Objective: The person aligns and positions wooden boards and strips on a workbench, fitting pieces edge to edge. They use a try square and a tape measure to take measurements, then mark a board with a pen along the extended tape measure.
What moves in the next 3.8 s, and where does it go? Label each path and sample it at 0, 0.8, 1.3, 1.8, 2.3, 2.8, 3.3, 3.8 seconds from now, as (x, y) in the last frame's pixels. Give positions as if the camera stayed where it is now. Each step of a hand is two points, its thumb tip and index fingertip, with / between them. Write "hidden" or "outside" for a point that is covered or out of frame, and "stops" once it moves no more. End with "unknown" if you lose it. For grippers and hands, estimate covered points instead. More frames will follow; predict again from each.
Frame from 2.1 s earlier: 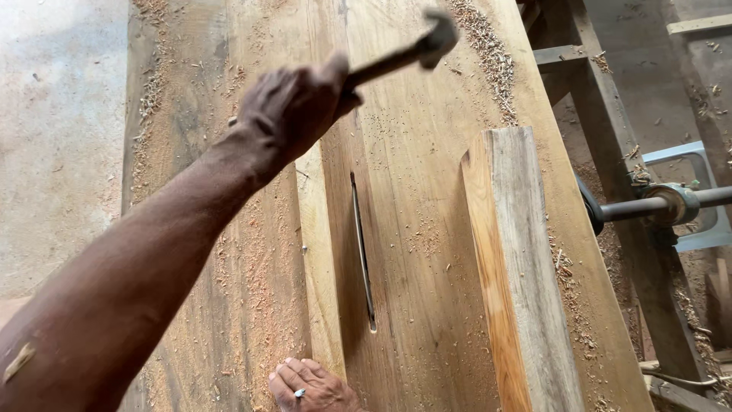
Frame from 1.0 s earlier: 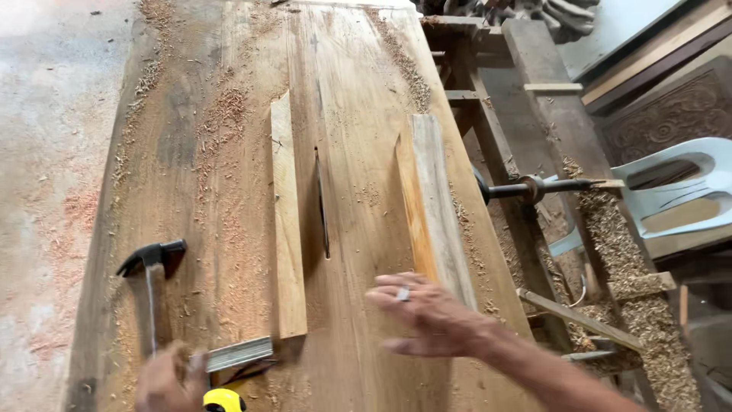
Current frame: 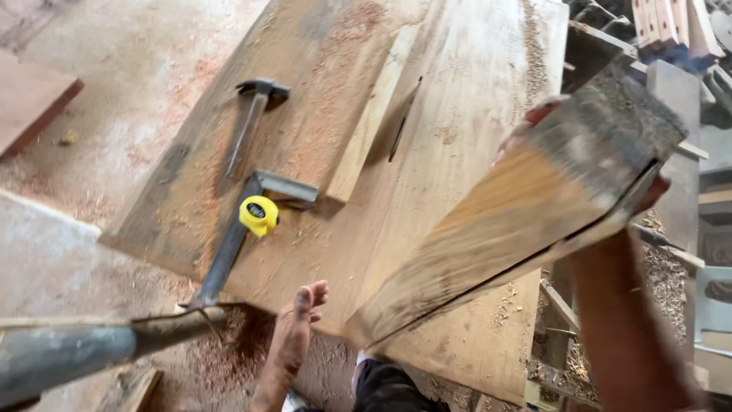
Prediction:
thick wooden board: (515, 212) (363, 289) (351, 259) (356, 226) (365, 208) (366, 198) (369, 190) (372, 181)
white cigarette: (450, 265) (411, 302) (391, 277) (394, 243) (403, 223) (400, 208) (403, 199) (410, 191)
left hand: (300, 292)/(325, 288) (330, 382)/(315, 364) (315, 350)/(302, 313) (325, 308)/(315, 273) (336, 285)/(328, 254) (343, 270)/(331, 243) (344, 255)/(333, 229) (348, 246)/(339, 219)
right hand: (629, 146)/(575, 78) (373, 278)/(387, 274) (363, 253)/(364, 255) (367, 218)/(368, 223) (376, 198)/(376, 214) (371, 184)/(373, 195) (372, 171)/(394, 185) (378, 161)/(401, 175)

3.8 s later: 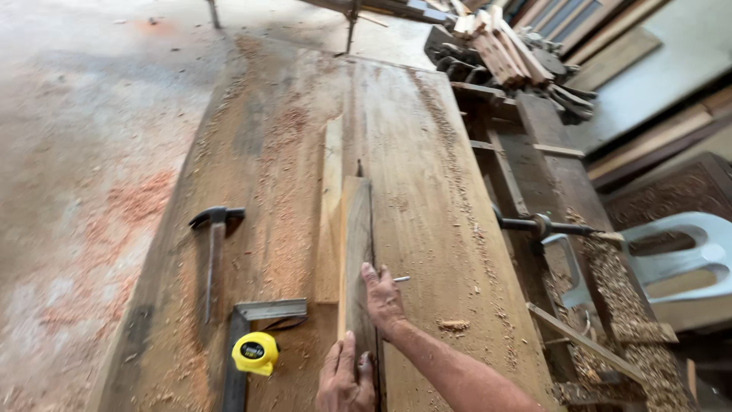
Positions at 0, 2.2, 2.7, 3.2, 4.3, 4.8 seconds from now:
thick wooden board: (357, 277) hidden (315, 253) (341, 216) (342, 209) (340, 203)
white cigarette: (401, 279) hidden hidden (397, 217) (390, 205) (388, 194)
left hand: (366, 359)/(348, 334) (357, 294)/(357, 284) (351, 293)/(344, 275) (350, 281)/(337, 268) (352, 271)/(339, 257) (350, 261)/(337, 248)

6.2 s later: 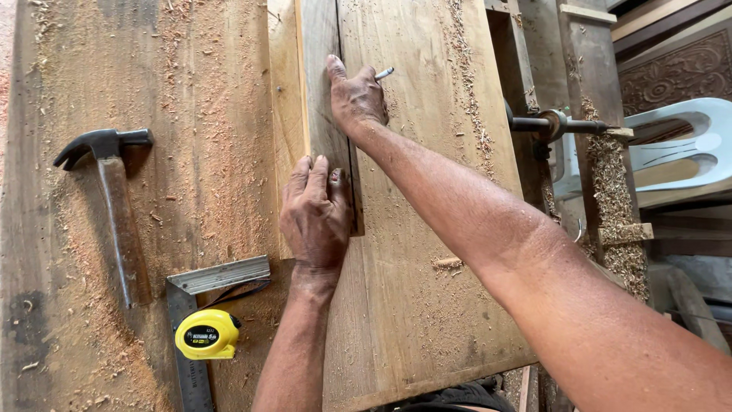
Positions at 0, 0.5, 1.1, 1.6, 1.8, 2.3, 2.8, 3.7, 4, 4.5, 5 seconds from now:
thick wooden board: (325, 92) (325, 80) (326, 67) (318, 48) (319, 46) (322, 55) (323, 49) (323, 27) (322, 21) (322, 10) outside
white cigarette: (384, 73) (383, 64) (381, 50) (378, 38) (379, 35) (377, 27) (371, 23) (374, 4) outside outside outside
left hand: (335, 173)/(321, 157) (335, 162)/(320, 146) (334, 146)/(320, 133) (328, 132)/(315, 117) (329, 126)/(316, 113) (328, 117)/(315, 103) (330, 102)/(316, 91) (325, 82)/(316, 70) (324, 77)/(316, 65) (324, 62)/(316, 54) (322, 39)/(313, 31)
right hand: (330, 51)/(360, 72) (329, 37)/(360, 59) (328, 22)/(358, 49) (323, 10)/(350, 38) outside/(344, 28) (326, 0)/(357, 23) outside/(355, 17) outside/(350, 6) outside/(348, 3) outside outside

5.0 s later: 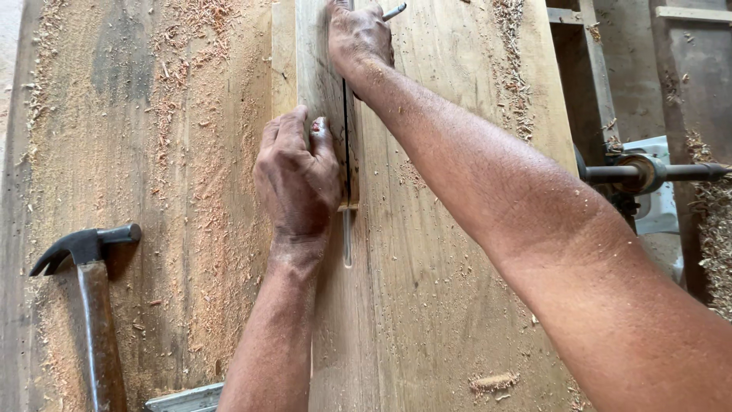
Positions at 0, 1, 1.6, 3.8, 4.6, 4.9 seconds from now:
thick wooden board: (323, 51) outside outside outside outside outside
thin wooden offcut slab: hidden (500, 174) (506, 211) outside hidden hidden
white cigarette: (393, 11) (577, 163) (586, 233) hidden outside outside
left hand: (316, 121)/(305, 110) (312, 25)/(307, 26) outside outside outside outside
right hand: outside/(358, 21) (543, 158)/(525, 170) (541, 227)/(532, 228) outside outside outside

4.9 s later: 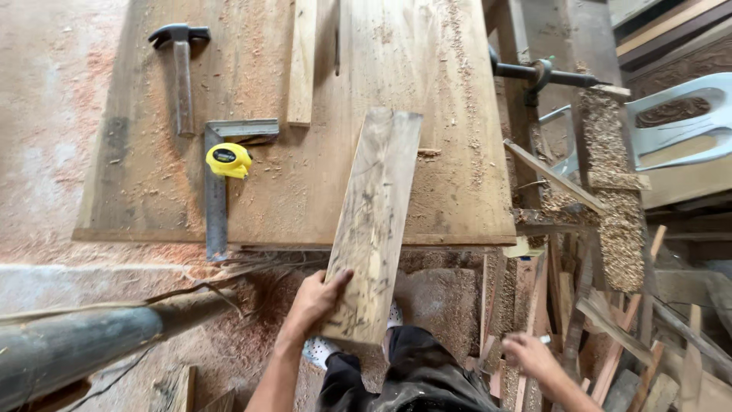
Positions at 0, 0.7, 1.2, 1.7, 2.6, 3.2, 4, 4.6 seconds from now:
thick wooden board: (373, 223) (390, 184) (425, 164) (429, 186) (423, 146) (412, 150) (445, 107) (433, 141)
white cigarette: (543, 340) hidden hidden hidden (548, 297) (518, 252) hidden hidden
left hand: (345, 270)/(336, 283) (357, 232)/(344, 233) (398, 193)/(383, 198) (404, 192)/(388, 190) (365, 190)/(373, 209) (368, 226)/(367, 230) (363, 189)/(421, 179) (392, 183)/(407, 201)
right hand: (501, 340)/(501, 337) (521, 302)/(514, 298) (535, 234)/(520, 234) (521, 229)/(510, 237) (512, 291)/(509, 295) (504, 277)/(492, 267) (502, 138)/(481, 145) (457, 191)/(454, 198)

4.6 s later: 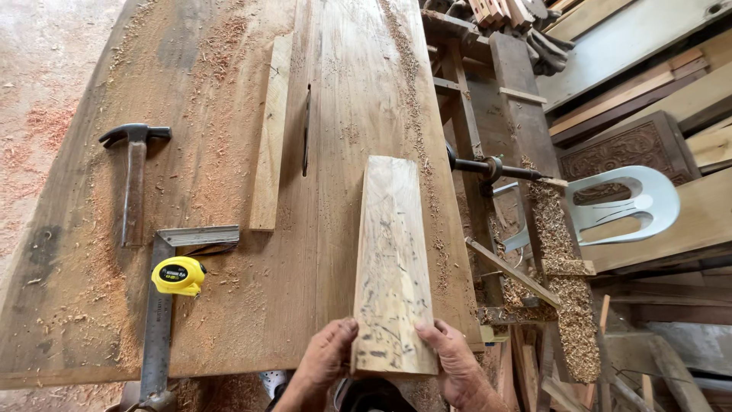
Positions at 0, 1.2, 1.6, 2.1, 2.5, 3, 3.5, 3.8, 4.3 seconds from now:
thick wooden board: (392, 263) (413, 307) (394, 315) (411, 305) (409, 307) (393, 281) (401, 289) (403, 286) (411, 286)
white cigarette: hidden (534, 386) outside outside (559, 392) (544, 326) (555, 329) (554, 327) (537, 327)
left hand: (348, 316)/(365, 332) (277, 318)/(281, 319) (272, 291)/(270, 290) (313, 278)/(302, 260) (306, 286)/(294, 271) (290, 289)/(276, 279) (219, 311)/(215, 305) (179, 295)/(150, 280) (192, 276)/(173, 268)
right hand: (419, 325)/(415, 321) (482, 394)/(507, 348) (525, 389)/(545, 384) (506, 382)/(509, 376) (522, 373)/(517, 370) (503, 317)/(507, 318) (505, 317)/(518, 309) (505, 318)/(513, 308) (490, 324)/(496, 313)

